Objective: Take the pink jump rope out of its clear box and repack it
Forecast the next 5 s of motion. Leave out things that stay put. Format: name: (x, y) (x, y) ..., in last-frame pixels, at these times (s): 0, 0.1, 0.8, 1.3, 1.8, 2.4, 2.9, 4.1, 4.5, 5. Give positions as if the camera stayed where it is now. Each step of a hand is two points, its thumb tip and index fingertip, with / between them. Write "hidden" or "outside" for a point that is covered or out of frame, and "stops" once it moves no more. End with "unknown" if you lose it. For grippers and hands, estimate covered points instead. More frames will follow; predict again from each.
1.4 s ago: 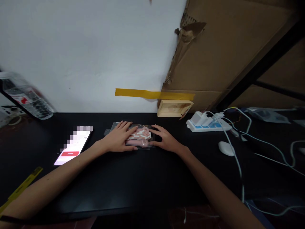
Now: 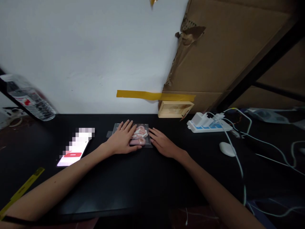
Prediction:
pink beaded jump rope: (137, 135) (137, 135) (136, 133) (137, 135) (137, 135) (134, 135) (144, 137) stops
clear plastic box: (132, 135) (133, 135) (132, 133) (132, 135) (132, 135) (132, 136) (144, 138) (146, 138) stops
left hand: (141, 147)/(137, 126) (141, 147)/(138, 125) (140, 144)/(137, 122) (141, 146)/(139, 126) (140, 146)/(140, 126) (133, 134)/(134, 126) (130, 134)/(135, 122) (132, 137)/(133, 129) stops
right hand: (150, 140)/(145, 132) (150, 140)/(146, 132) (154, 134)/(150, 133) (148, 146)/(147, 130) (145, 146)/(146, 130) (152, 138)/(154, 126) (154, 138)/(152, 127) (157, 139)/(153, 128) stops

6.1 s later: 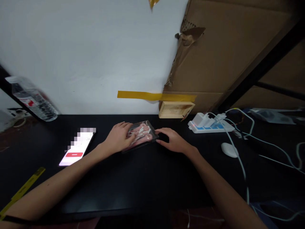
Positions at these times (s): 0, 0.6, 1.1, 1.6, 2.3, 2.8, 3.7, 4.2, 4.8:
pink beaded jump rope: (138, 135) (136, 134) (137, 134) (138, 135) (139, 136) (141, 136) (150, 132) (151, 134) (160, 130)
clear plastic box: (136, 136) (134, 134) (134, 134) (135, 135) (136, 136) (138, 136) (136, 132) (136, 134) (137, 126)
left hand: (135, 134)/(133, 125) (137, 140)/(135, 125) (137, 140)/(136, 125) (137, 143)/(136, 125) (140, 145)/(138, 126) (140, 144)/(138, 126) (136, 141)/(136, 123) (137, 146)/(137, 124) (133, 133)/(134, 130)
right hand: (157, 140)/(153, 132) (153, 147)/(150, 129) (151, 148)/(152, 131) (157, 140)/(153, 128) (152, 135)/(151, 134) (152, 135)/(151, 136) (162, 140)/(159, 123) (157, 143)/(153, 128) (162, 137)/(159, 124)

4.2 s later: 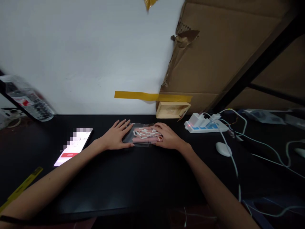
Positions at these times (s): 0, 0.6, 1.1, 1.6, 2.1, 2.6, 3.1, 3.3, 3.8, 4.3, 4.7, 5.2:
pink beaded jump rope: (148, 134) (156, 130) (157, 135) (142, 137) stops
clear plastic box: (133, 134) (134, 126) (131, 118) stops
left hand: (134, 146)/(134, 124) (130, 133)/(131, 130) (130, 130)/(131, 120) (137, 144)/(141, 132) (135, 144)/(137, 133) (134, 145)/(138, 132) (136, 144)/(134, 130) (136, 144)/(136, 130) (136, 145)/(137, 130) (137, 147)/(139, 132) (138, 147)/(139, 130) (138, 145)/(139, 129)
right hand: (154, 142)/(149, 128) (159, 136)/(156, 124) (162, 143)/(157, 131) (141, 143)/(142, 124) (147, 145)/(146, 126) (154, 150)/(152, 126) (148, 150)/(149, 126) stops

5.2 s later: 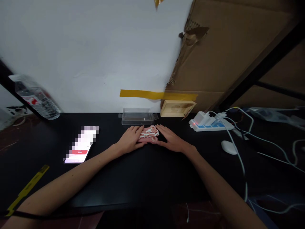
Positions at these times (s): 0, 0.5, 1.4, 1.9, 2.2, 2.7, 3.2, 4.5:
left hand: (144, 143)/(144, 127) (138, 134)/(141, 128) (144, 130)/(156, 136) (141, 133)/(157, 138) (143, 137)/(156, 136) (139, 133)/(158, 136) (138, 133)/(156, 136) (140, 137)/(158, 138)
right hand: (154, 143)/(155, 126) (164, 133)/(157, 122) (149, 115)/(138, 121) (148, 118)/(140, 123) (147, 117)/(139, 124) (146, 118)/(135, 119) (152, 112)/(137, 116) (153, 112)/(135, 120)

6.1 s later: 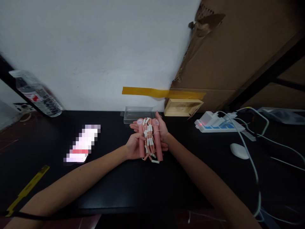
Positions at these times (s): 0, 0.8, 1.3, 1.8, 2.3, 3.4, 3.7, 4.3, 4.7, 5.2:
pink beaded jump rope: (149, 138) (149, 138) (146, 131) (149, 134) (149, 138) (149, 137) (150, 137) stops
left hand: (144, 139)/(162, 140) (144, 138)/(164, 139) (149, 138)/(153, 136) (142, 136)/(144, 130) (151, 148)/(149, 128) (144, 141)/(144, 127) (147, 142)/(145, 128) (144, 139)/(143, 127) (144, 140)/(143, 129) (146, 143)/(144, 129)

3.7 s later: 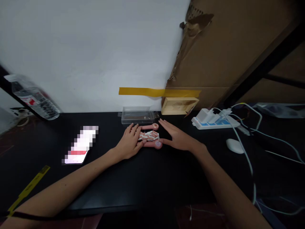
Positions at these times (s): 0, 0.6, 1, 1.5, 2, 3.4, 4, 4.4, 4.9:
pink beaded jump rope: (148, 136) (147, 136) (148, 136) (149, 137) (151, 137) (159, 134) (161, 134) (155, 132) (154, 132)
clear plastic box: (138, 115) (138, 115) (138, 115) (138, 115) (138, 115) (130, 122) (132, 130) (137, 132) (137, 131)
left hand: (145, 141)/(143, 127) (142, 138)/(141, 126) (142, 139)/(141, 128) (144, 142)/(142, 129) (147, 142)/(144, 129) (130, 123)/(128, 115) (133, 131)/(136, 121) (138, 133)/(140, 123) (139, 133)/(140, 122)
right hand: (157, 141)/(157, 121) (158, 144)/(156, 124) (158, 144)/(156, 124) (152, 147)/(150, 125) (151, 149)/(148, 128) (163, 144)/(160, 125) (165, 143)/(162, 123) (159, 135)/(157, 122) (167, 133)/(163, 119)

